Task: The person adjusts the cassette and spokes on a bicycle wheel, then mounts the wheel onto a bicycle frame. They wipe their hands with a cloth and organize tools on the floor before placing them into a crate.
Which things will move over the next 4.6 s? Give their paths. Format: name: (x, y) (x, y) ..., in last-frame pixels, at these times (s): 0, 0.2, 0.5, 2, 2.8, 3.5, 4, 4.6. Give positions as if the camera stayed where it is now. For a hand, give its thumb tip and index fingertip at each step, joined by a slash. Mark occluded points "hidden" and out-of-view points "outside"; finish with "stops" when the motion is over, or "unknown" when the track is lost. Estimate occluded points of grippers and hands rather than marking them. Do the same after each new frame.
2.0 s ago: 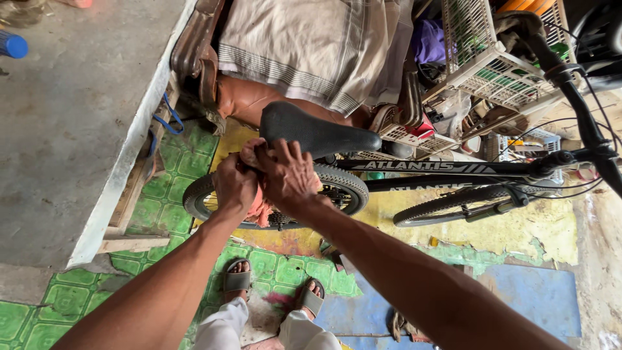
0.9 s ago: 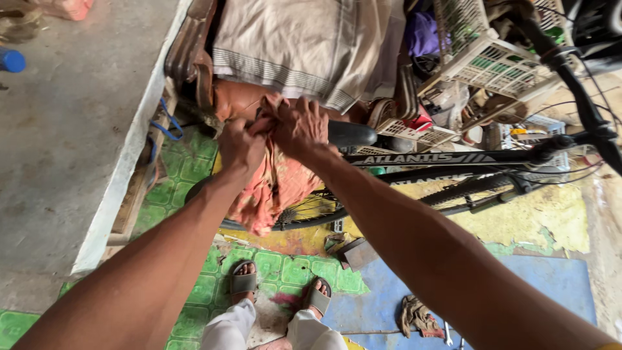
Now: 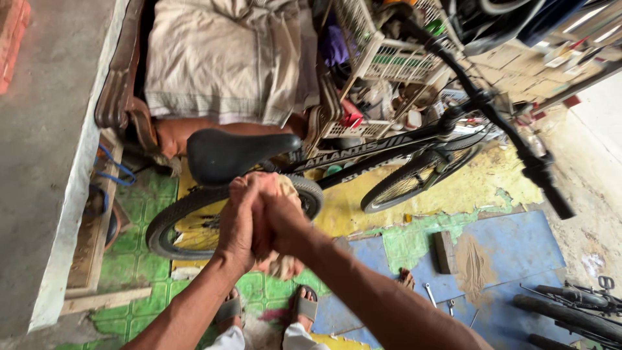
pink stained cloth: (277, 216) (297, 205) (294, 193) (54, 220) outside (160, 215) (233, 232) (98, 250)
left hand: (253, 185)/(259, 188) (248, 178)/(255, 182) (242, 163)/(256, 174) outside/(40, 155) outside (137, 132)/(162, 162) (237, 167)/(245, 169) (86, 160)/(105, 168)
right hand: (259, 184)/(246, 193) (258, 192)/(253, 210) (254, 190)/(248, 194) (73, 140)/(99, 145) outside (186, 158)/(184, 151) (247, 166)/(249, 152) (146, 174)/(144, 190)

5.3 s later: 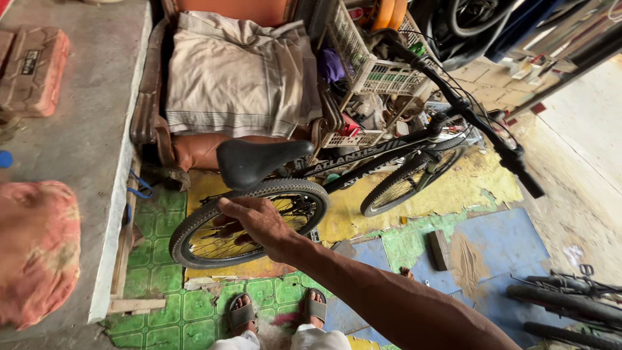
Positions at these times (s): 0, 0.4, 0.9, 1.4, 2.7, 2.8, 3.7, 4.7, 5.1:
pink stained cloth: (35, 251) (83, 265) hidden hidden hidden hidden hidden hidden hidden
left hand: (89, 197)/(63, 195) (250, 206)/(236, 198) (421, 233)/(409, 219) (539, 324)/(517, 302) (585, 302)/(566, 290) (587, 301)/(568, 290) (504, 303)/(495, 295) (428, 296)/(429, 296) (422, 302)/(428, 302)
right hand: (223, 202)/(218, 211) (280, 210)/(272, 216) (421, 242)/(403, 242) (537, 339)/(521, 332) (582, 305)/(569, 303) (582, 305)/(569, 303) (500, 308)/(494, 307) (451, 327)/(451, 326) (448, 325)/(449, 327)

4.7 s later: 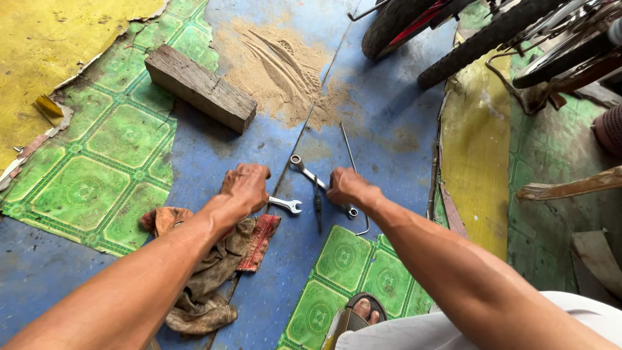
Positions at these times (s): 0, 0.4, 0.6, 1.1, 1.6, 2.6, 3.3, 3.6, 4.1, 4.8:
silver open-ended combination wrench: (272, 200) (272, 199) (273, 201) (265, 176) (263, 166) (263, 148) (236, 146) (243, 156) (239, 160) (223, 158)
silver double ring wrench: (323, 185) (323, 185) (326, 183) (318, 196) (301, 171) (293, 157) (235, 161) (247, 172) (237, 178) (223, 176)
small dark screwdriver bit: (318, 203) (318, 203) (318, 203) (307, 198) (291, 173) (276, 164) (263, 162) (258, 161) (249, 168) hidden
thin metal rod with bent end: (355, 175) (355, 175) (355, 175) (355, 175) (355, 175) (355, 175) (355, 175) (355, 175) (355, 177) (324, 159)
left hand: (258, 186)/(263, 180) (262, 202)/(272, 190) (264, 205)/(273, 191) (255, 190)/(254, 178) (274, 152)/(271, 162) (269, 137)/(274, 142) (251, 136)/(251, 141) (254, 141)/(256, 146) (252, 148)/(251, 151) (235, 143)/(235, 149)
right hand: (332, 189)/(333, 186) (328, 189)/(332, 188) (327, 185)/(332, 187) (306, 209)/(317, 203) (289, 164)/(301, 169) (271, 154)/(278, 159) (259, 163)/(255, 159) (307, 159)/(304, 162) (359, 193)/(364, 197) (323, 155)/(321, 155)

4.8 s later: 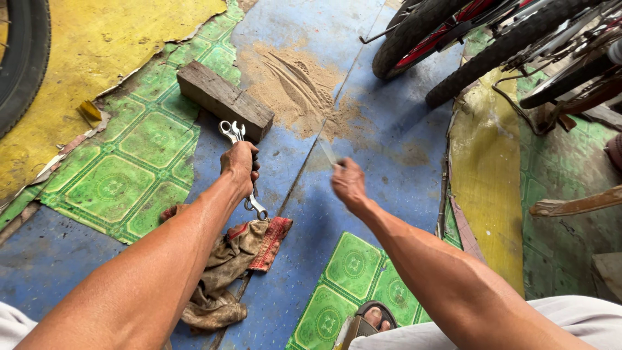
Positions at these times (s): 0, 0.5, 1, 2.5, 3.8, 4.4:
silver open-ended combination wrench: (243, 157) (234, 159) (234, 160) (228, 160) (194, 149) (220, 143)
silver double ring wrench: (243, 170) (235, 171) (234, 171) (228, 172) (198, 164) (222, 157)
thin metal rod with bent end: (336, 167) (298, 157) (298, 165) (283, 168) (205, 169) (230, 162)
dirty brown and red rag: (226, 266) (226, 266) (226, 266) (226, 266) (207, 274) (307, 253)
left hand: (254, 148)/(254, 153) (245, 148)/(245, 154) (246, 147)/(246, 152) (240, 149)/(238, 155) (216, 140)/(207, 145) (242, 135)/(233, 142)
right hand: (335, 163)/(333, 164) (301, 159)/(295, 158) (302, 169)/(297, 167) (296, 177)/(288, 164) (248, 256)/(218, 220) (325, 242)/(328, 230)

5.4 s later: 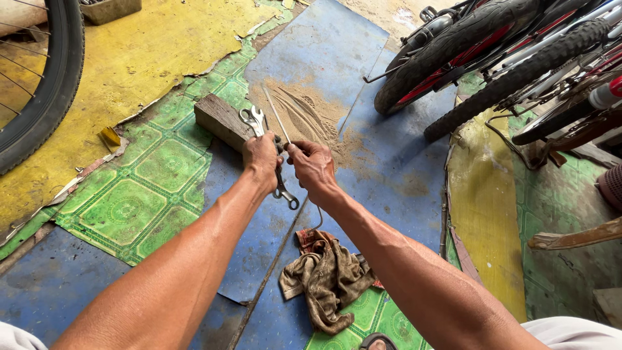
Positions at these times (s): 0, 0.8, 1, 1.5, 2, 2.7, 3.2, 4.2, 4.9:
silver open-ended combination wrench: (262, 146) (247, 133) (250, 140) (243, 203) (246, 207) (245, 177) (234, 184) (247, 101) hidden
silver double ring wrench: (269, 160) (252, 149) (254, 157) (247, 212) (253, 215) (247, 189) (241, 198) (266, 131) hidden
small dark screwdriver bit: (278, 148) (256, 135) (259, 145) hidden hidden hidden hidden hidden hidden
thin metal rod with bent end: (294, 151) (285, 156) (283, 157) (276, 208) (272, 214) (261, 183) (248, 195) (285, 101) hidden
left hand: (272, 134)/(274, 141) (256, 119)/(258, 127) (256, 131)/(261, 137) (246, 190)/(253, 192) (252, 190)/(254, 192) (262, 168)/(257, 172) (250, 170)/(246, 176) (251, 85)/(265, 95) unknown
right hand: (291, 147)/(288, 145) (283, 155)/(279, 156) (278, 154)/(278, 162) (271, 204)/(271, 211) (264, 210)/(269, 217) (258, 185)/(260, 195) (238, 192)/(240, 198) (260, 58)/(268, 101) unknown

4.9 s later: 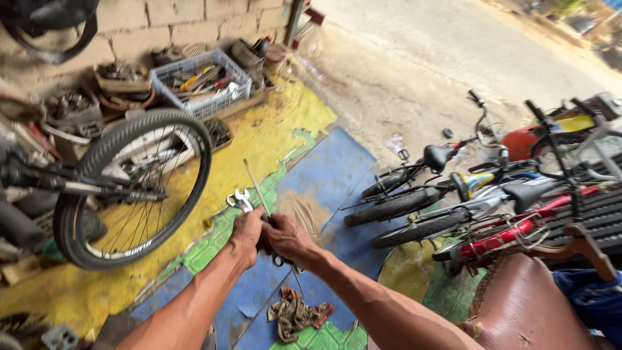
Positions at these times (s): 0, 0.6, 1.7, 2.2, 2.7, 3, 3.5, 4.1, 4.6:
silver open-ended combination wrench: (251, 216) (257, 186) (286, 214) (313, 224) (323, 230) (326, 235) (320, 225) (296, 217) (233, 216)
silver double ring wrench: (256, 231) (259, 203) (286, 231) (312, 241) (321, 248) (325, 251) (319, 243) (299, 237) (245, 237)
thin metal rod with bent end: (272, 224) (279, 200) (303, 231) (328, 242) (337, 250) (341, 253) (337, 245) (313, 233) (257, 230)
left hand: (261, 205)/(266, 216) (269, 180)/(272, 193) (295, 212)/(298, 225) (320, 225)/(321, 236) (328, 235)/(331, 244) (333, 236)/(335, 246) (328, 228)/(326, 231) (300, 211)/(302, 220) (239, 208)/(245, 215)
right hand: (257, 223)/(264, 238) (265, 190)/(264, 206) (292, 224)/(292, 238) (320, 233)/(319, 247) (332, 242)/(329, 255) (335, 244)/(333, 258) (329, 235)/(328, 256) (305, 224)/(301, 241) (241, 222)/(245, 240)

